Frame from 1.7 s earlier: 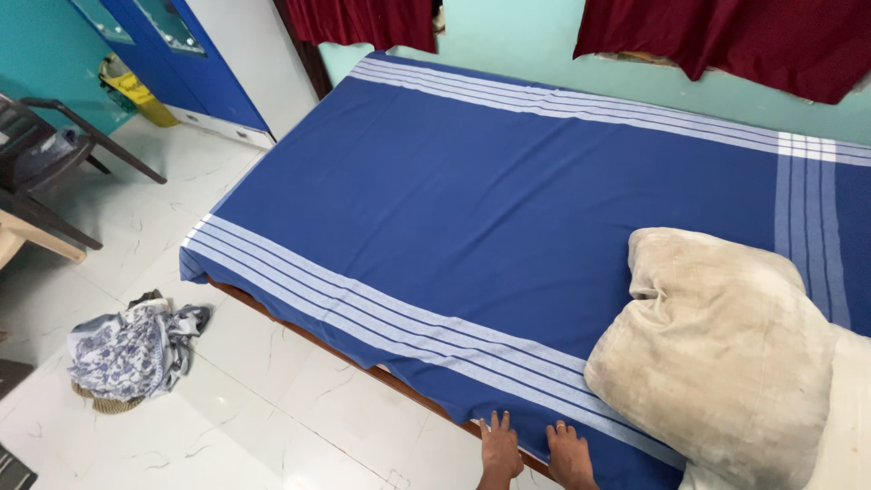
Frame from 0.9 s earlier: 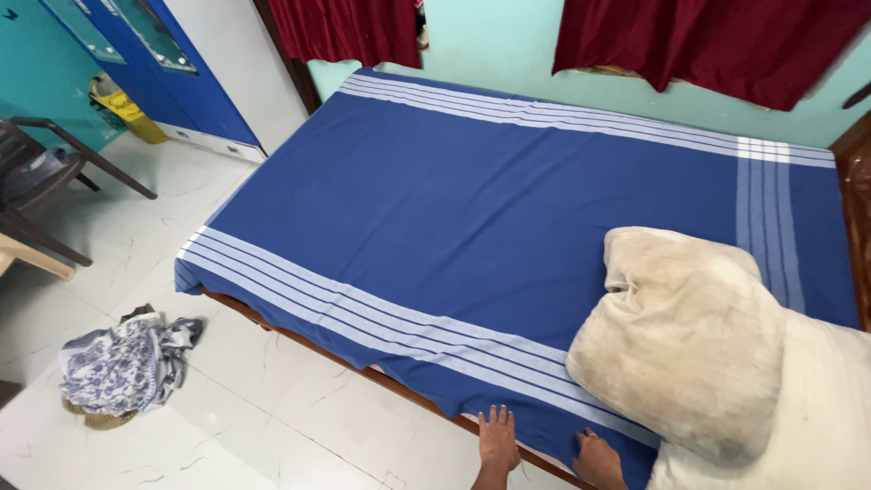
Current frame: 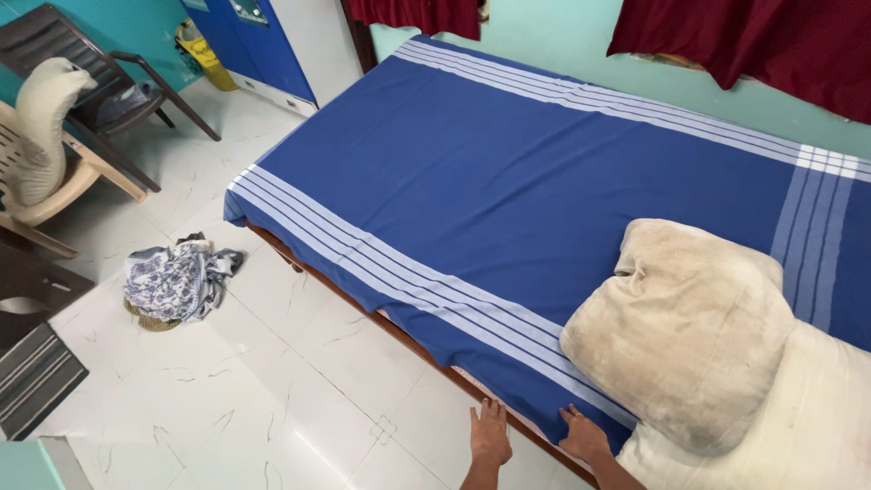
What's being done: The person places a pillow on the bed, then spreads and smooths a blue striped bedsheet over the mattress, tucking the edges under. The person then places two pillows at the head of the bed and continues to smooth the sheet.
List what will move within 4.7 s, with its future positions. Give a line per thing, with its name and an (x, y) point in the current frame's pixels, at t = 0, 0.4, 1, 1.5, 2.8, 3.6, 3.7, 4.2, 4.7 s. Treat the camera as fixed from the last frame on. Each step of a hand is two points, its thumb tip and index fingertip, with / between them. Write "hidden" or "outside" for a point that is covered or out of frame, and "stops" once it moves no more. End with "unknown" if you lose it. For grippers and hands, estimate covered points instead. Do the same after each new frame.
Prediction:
blue striped bedsheet: (510, 211) (504, 211) (509, 215) (525, 233) (490, 245) (489, 244) (489, 245) (490, 247) (490, 254)
left hand: (504, 439)/(501, 399) (493, 429)/(493, 388) (523, 412)/(515, 368) (514, 381)/(509, 359) (536, 393)/(537, 374) (462, 361)/(460, 345) (461, 363)/(461, 346) (457, 371)/(458, 343) (455, 375)/(455, 361)
right hand: (565, 442)/(558, 403) (566, 438)/(555, 398) (563, 446)/(555, 405) (548, 442)/(548, 408) (555, 436)/(562, 408) (465, 369)/(464, 341) (468, 373)/(467, 341) (472, 383)/(465, 350) (466, 368)/(465, 360)

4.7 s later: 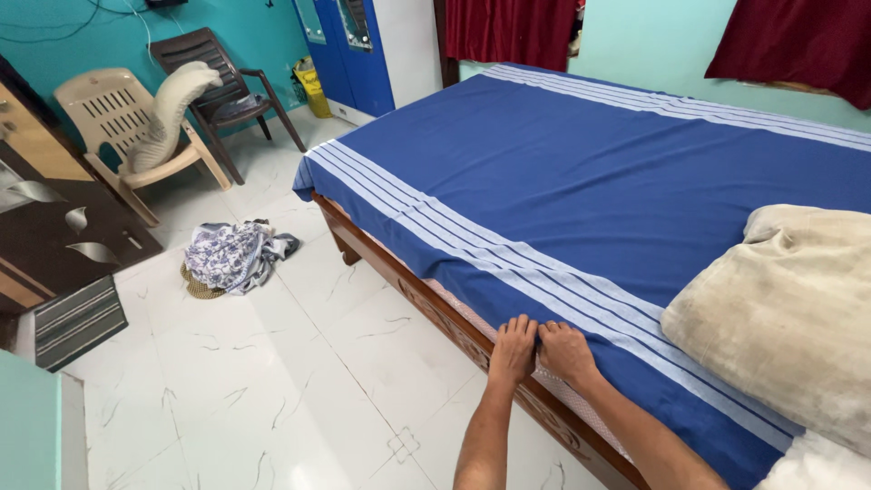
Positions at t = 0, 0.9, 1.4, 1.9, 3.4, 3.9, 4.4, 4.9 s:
left hand: (530, 348)/(533, 327) (535, 352)/(534, 333) (532, 349)/(533, 347) (537, 358)/(534, 359) (577, 338)/(573, 312) stops
right hand: (545, 342)/(545, 332) (544, 355)/(544, 339) (544, 353)/(544, 345) (546, 362)/(552, 362) (590, 347)/(607, 323) stops

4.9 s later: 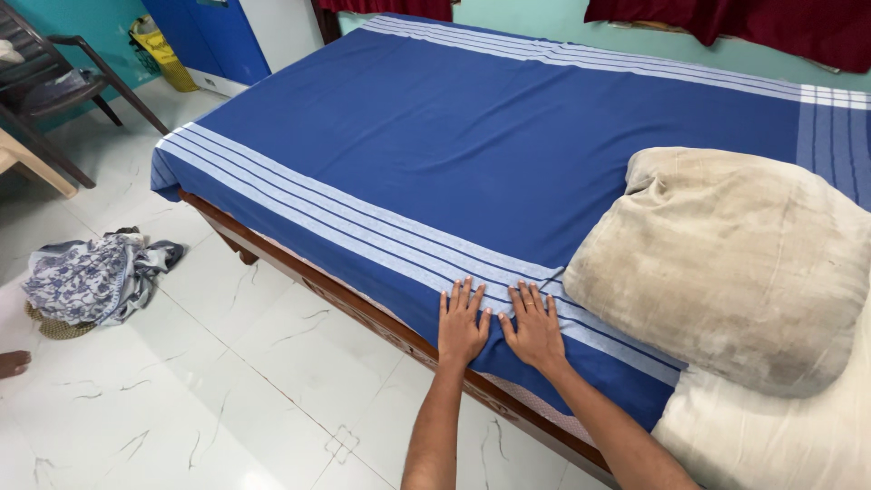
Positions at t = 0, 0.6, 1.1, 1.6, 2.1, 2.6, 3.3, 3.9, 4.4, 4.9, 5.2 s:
blue striped bedsheet: (479, 161) (486, 165) (491, 172) (490, 170) (485, 166) (484, 165) (482, 166) (505, 147) stops
stained beige pillow: (724, 265) (724, 265) (724, 265) (724, 265) (724, 265) (724, 265) (724, 265) (724, 265) (744, 255) (725, 256) (648, 233)
left hand: (488, 309)/(482, 284) (494, 297)/(484, 282) (527, 324)/(525, 318) (524, 328)/(525, 330) (545, 341)/(542, 337) (545, 336)/(542, 329) (553, 340)/(549, 341) (574, 314)/(569, 295) (593, 266)/(562, 248) (582, 266)/(566, 254) (517, 211)/(496, 198)
right hand: (502, 316)/(513, 287) (507, 309)/(517, 285) (542, 328)/(540, 320) (553, 334)/(545, 330) (555, 333)/(559, 327) (554, 331)/(553, 324) (569, 339)/(564, 333) (613, 296)/(615, 285) (786, 243)/(845, 241) (772, 232)/(758, 231) (697, 212)/(683, 195)

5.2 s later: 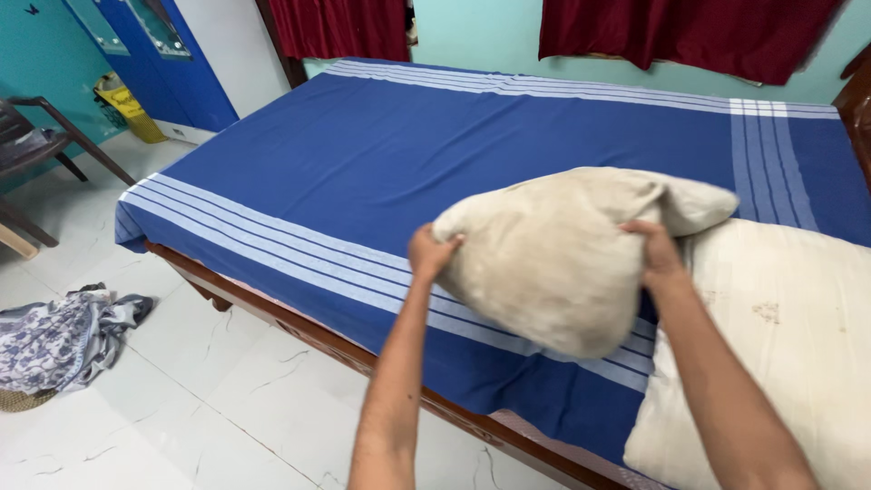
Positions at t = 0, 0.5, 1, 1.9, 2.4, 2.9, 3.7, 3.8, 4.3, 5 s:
blue striped bedsheet: (429, 188) (429, 188) (429, 188) (429, 188) (429, 188) (393, 175) (418, 183) (428, 182) (441, 174) (427, 194)
stained beige pillow: (565, 252) (472, 267) (467, 264) (439, 234) (443, 238) (441, 245) stops
left hand: (464, 238)/(445, 228) (360, 277)/(347, 252) (518, 360)/(528, 322) (449, 275)/(457, 254) (474, 294)/(460, 270) (480, 310)/(465, 284) (487, 325)/(467, 301) (490, 329)/(468, 304) (499, 345)/(470, 319) (571, 411)/(566, 398)
right hand: (623, 227)/(612, 212) (496, 311)/(514, 288) (583, 264)/(604, 270) (538, 248)/(542, 235) (514, 294)/(524, 264) (501, 321)/(514, 292) (504, 339)/(515, 309) (505, 343)/(518, 313) (514, 372)/(526, 335) (575, 434)/(568, 390)

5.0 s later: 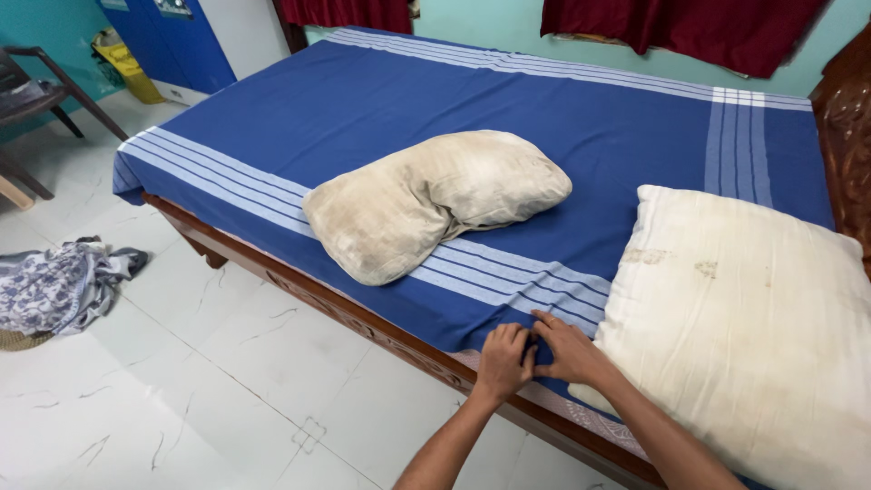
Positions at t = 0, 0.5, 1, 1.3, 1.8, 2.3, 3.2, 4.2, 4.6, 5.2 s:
blue striped bedsheet: (411, 133) (418, 134) (427, 133) (423, 130) (440, 130) (621, 164) stops
large cream pillow: (735, 324) (735, 324) (735, 324) (735, 324) (735, 324) (698, 337) (707, 329) (451, 202) (450, 202) (437, 165)
left hand: (534, 349)/(531, 337) (525, 345)/(524, 345) (533, 353)/(534, 344) (547, 368)/(546, 359) (579, 346)/(577, 339) (630, 307)/(599, 291) (635, 279)/(617, 242) (382, 168)/(383, 134) (489, 244)/(485, 209) (430, 258)/(461, 235)
right hand: (537, 371)/(535, 334) (538, 340)/(534, 339) (547, 367)/(549, 342) (559, 364)/(557, 360) (599, 349)/(596, 334) (793, 326)/(860, 322) (847, 312)/(855, 308) (516, 242)/(534, 198) (512, 257)/(525, 209) (538, 268)/(543, 234)

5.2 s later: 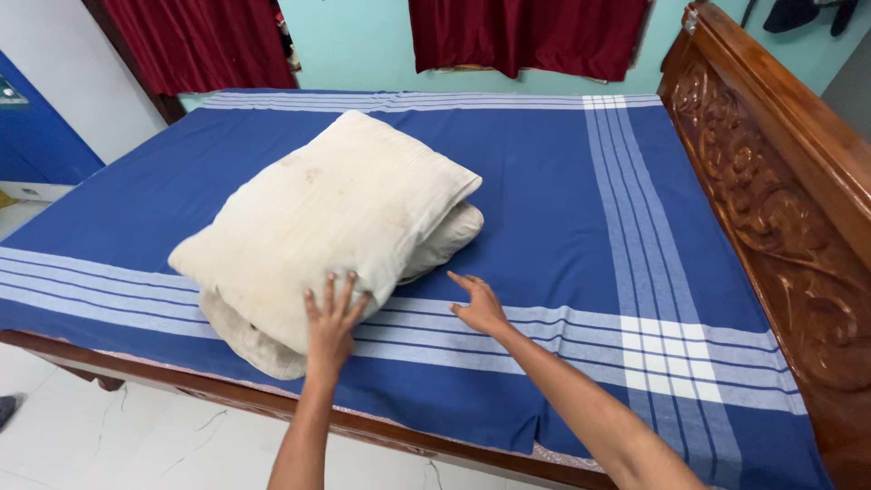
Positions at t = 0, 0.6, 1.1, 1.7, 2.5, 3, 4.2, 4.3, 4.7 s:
blue striped bedsheet: (497, 196) (514, 206) (541, 207) (549, 216) (542, 213) (559, 215) (583, 225) (578, 226) (560, 227)
left hand: (339, 322)/(367, 291) (429, 330)/(409, 301) (521, 355)/(494, 328) (518, 359)/(493, 331) (514, 352)/(489, 332) outside/(733, 459) (742, 474)/(745, 444) (751, 472)/(750, 451) outside/(770, 472)
right hand: (452, 306)/(450, 270) (546, 307)/(554, 288) (612, 325)/(626, 299) (654, 323)/(676, 304) (659, 345)/(679, 323) (654, 346)/(670, 321) (751, 471)/(712, 418) (754, 462)/(721, 430) (749, 465)/(749, 465)

